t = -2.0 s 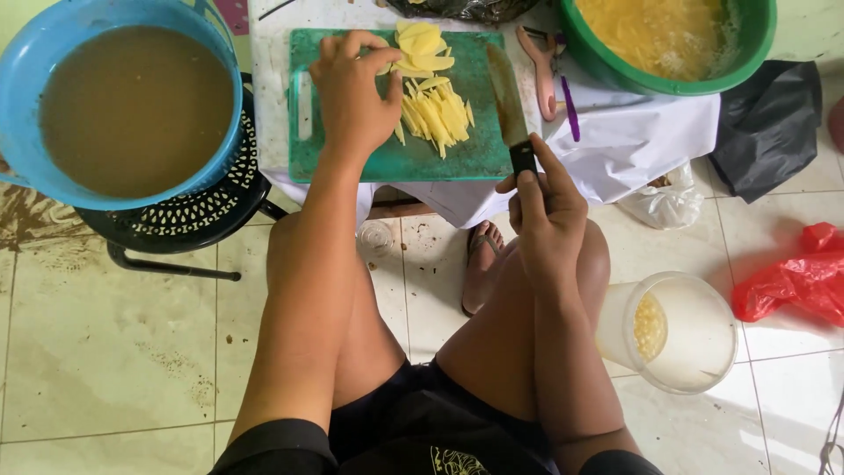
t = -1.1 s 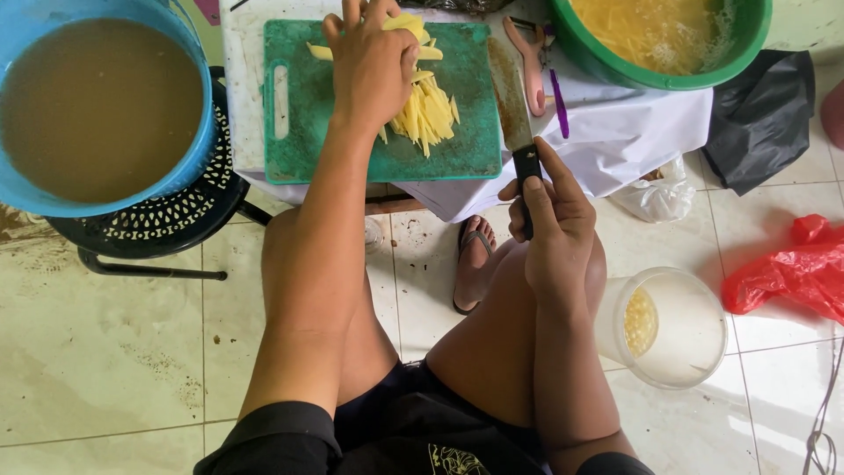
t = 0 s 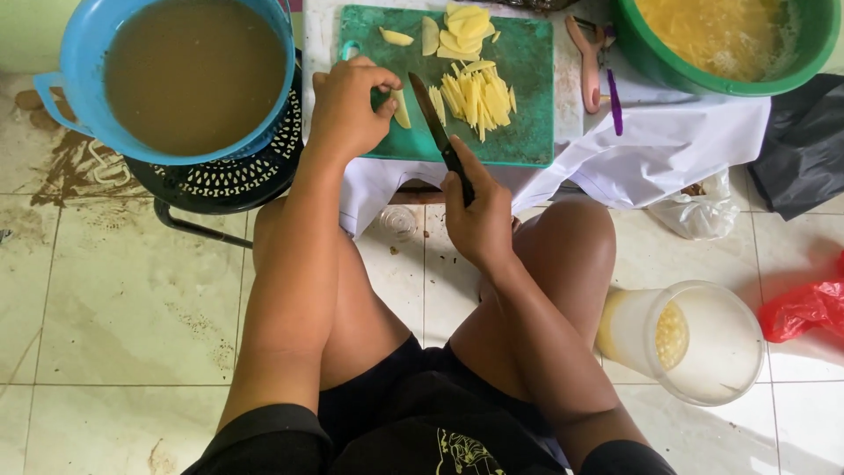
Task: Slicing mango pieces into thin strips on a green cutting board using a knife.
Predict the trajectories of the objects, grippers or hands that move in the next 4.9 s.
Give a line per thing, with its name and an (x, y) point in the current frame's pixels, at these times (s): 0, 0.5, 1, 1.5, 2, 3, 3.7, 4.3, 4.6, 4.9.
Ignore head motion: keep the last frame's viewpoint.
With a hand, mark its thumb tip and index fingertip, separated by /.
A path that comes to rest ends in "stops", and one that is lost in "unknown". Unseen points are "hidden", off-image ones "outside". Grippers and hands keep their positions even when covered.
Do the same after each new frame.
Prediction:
black-handled knife: (438, 132) (417, 122) (412, 119) (411, 116) (420, 114) (419, 113) (405, 105) (411, 119) (409, 121) (404, 113)
left hand: (388, 106)/(399, 93) (388, 109)/(394, 107) (389, 105)/(391, 108) stops
right hand: (454, 182)/(456, 140) (429, 175)/(426, 132) (425, 178)/(423, 132) (424, 172)/(422, 126) (431, 176)/(430, 127) (431, 174)/(429, 126) (418, 164)/(414, 113) (422, 180)/(420, 134) (420, 182)/(418, 134) (417, 173)/(415, 125)

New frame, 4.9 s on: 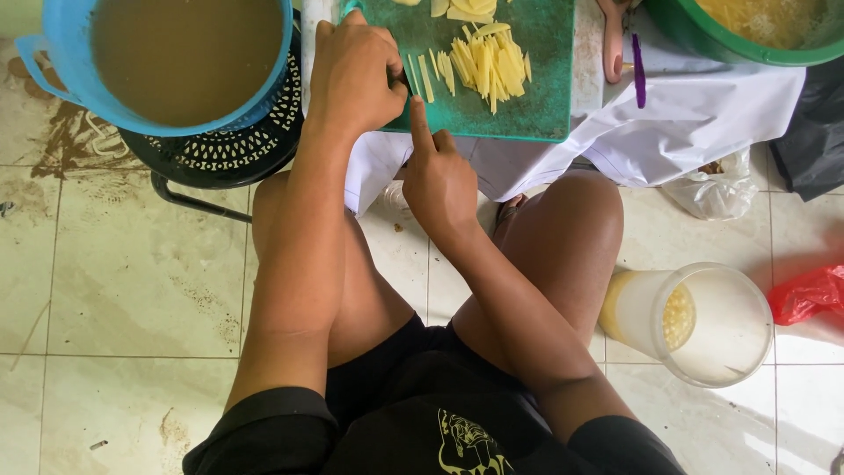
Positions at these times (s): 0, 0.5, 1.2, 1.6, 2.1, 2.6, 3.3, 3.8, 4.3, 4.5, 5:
black-handled knife: (409, 87) (420, 93) (409, 89) (433, 88) (432, 94) (521, 69) (602, 79) (599, 74) (547, 90) (494, 103) (433, 104)
yellow mango slice: hidden hidden hidden hidden hidden hidden hidden hidden outside (393, 40) (406, 78)
left hand: (389, 77)/(390, 84) (385, 67)/(384, 76) (383, 76)/(386, 80) (378, 74)/(384, 88) (367, 58)/(382, 56) (401, 67)/(419, 57) (491, 5)/outside outside (410, 5)/outside (388, 45)/(388, 52) (398, 90)/(402, 89)
right hand: (422, 153)/(420, 101) (435, 158)/(432, 105) (424, 154)/(421, 102) (445, 149)/(445, 101) (453, 151)/(446, 106) (526, 134)/(537, 85) (605, 155)/(621, 105) (603, 150)/(619, 101) (558, 152)/(569, 103) (511, 160)/(513, 115) (451, 161)/(446, 113)

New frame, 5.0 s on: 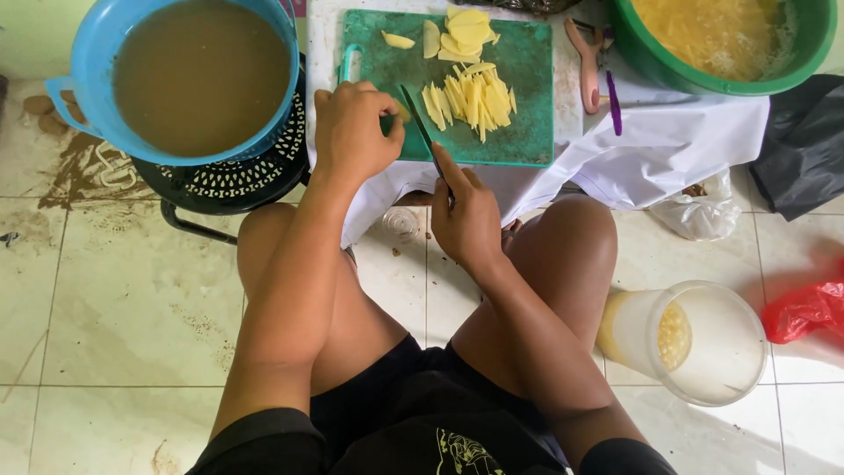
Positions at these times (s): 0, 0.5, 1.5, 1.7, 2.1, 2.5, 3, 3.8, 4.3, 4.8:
black-handled knife: (426, 136) (423, 139) (410, 128) (404, 120) (409, 128) (404, 127) (410, 124) (412, 119) (401, 128) (414, 115)
left hand: (394, 123)/(397, 122) (381, 118)/(389, 123) (383, 113)/(388, 118) (383, 110)/(387, 116) (383, 114)/(387, 123) (384, 116)/(386, 121) (383, 116)/(383, 122) stops
right hand: (444, 188)/(438, 145) (445, 186)/(435, 146) (429, 179)/(422, 138) (423, 170)/(416, 129) (428, 181)/(419, 138) (424, 182)/(415, 138) (426, 175)/(420, 134) (427, 170)/(422, 129) (419, 185)/(411, 139) (430, 167)/(425, 123)

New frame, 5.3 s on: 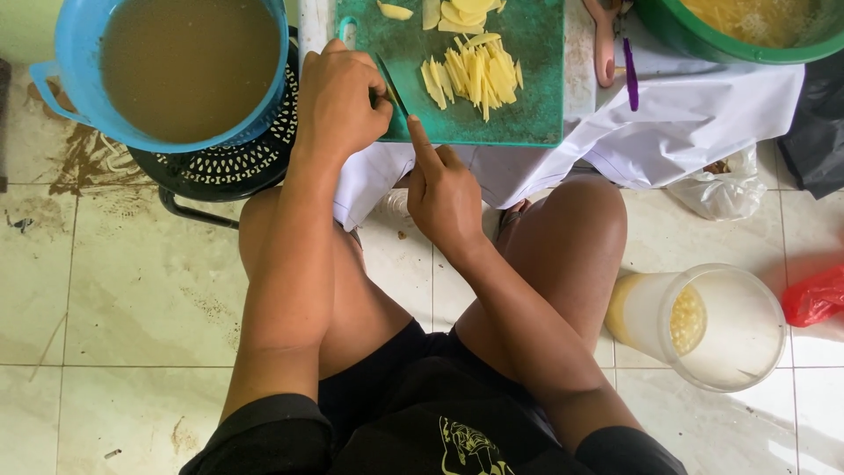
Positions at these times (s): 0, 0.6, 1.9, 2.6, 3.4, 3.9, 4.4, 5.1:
black-handled knife: (402, 108) (408, 100) (469, 110) (599, 71) (581, 70) (446, 125) (430, 119) (413, 112)
yellow mango slice: hidden hidden hidden hidden hidden (380, 72) (396, 93) (401, 95)
left hand: (376, 98)/(377, 103) (376, 95)/(376, 108) (441, 81)/(468, 86) (493, 35)/(484, 31) outside (381, 72)/(380, 78) (380, 106)/(387, 101) (388, 96)/(391, 97)
right hand: (425, 166)/(415, 118) (426, 155)/(420, 110) (483, 154)/(462, 113) (599, 147)/(620, 99) (583, 142)/(601, 96) (466, 175)/(464, 131) (449, 171)/(445, 127) (435, 168)/(425, 121)

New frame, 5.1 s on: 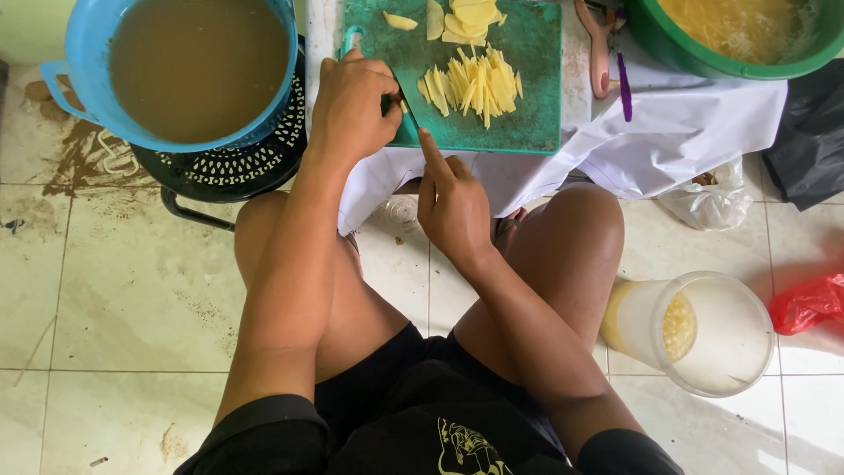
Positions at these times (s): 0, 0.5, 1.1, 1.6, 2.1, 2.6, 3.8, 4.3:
left hand: (389, 104)/(392, 105) (387, 102)/(390, 107) (390, 101)/(386, 111) (390, 101)/(384, 114) (375, 99)/(375, 106) (386, 104)/(386, 107) (382, 106)/(388, 105) (348, 76)/(362, 79)
right hand: (434, 176)/(426, 130) (422, 169)/(417, 125) (425, 176)/(420, 130) (422, 164)/(417, 119) (427, 173)/(421, 129) (422, 165)/(418, 123) (422, 162)/(416, 122) (431, 173)/(418, 130)

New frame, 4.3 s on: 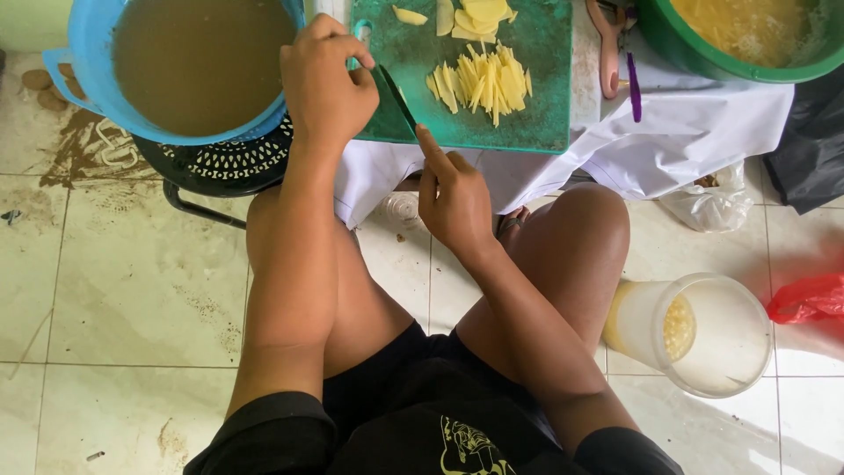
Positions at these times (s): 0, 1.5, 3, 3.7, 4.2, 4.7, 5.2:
black-handled knife: (409, 117) (576, 100) (616, 99) (452, 122) (475, 102) (510, 98) (470, 101)
pile of thin mango strips: (489, 83) (489, 83) (489, 83) (489, 83) (505, 77) (528, 74) (522, 77)
yellow mango slice: hidden hidden (475, 7) (398, 75) (423, 82) (434, 93) (428, 91)
left hand: (353, 72)/(367, 75) (466, 41)/(478, 27) (471, 19)/(467, 9) (394, 84)/(395, 83) (408, 78)/(406, 65) (413, 92)/(423, 85) (408, 95)/(420, 84)
right hand: (435, 171)/(423, 127) (582, 160)/(595, 116) (625, 165)/(630, 122) (466, 164)/(463, 121) (485, 149)/(486, 107) (515, 142)/(519, 102) (485, 154)/(483, 110)

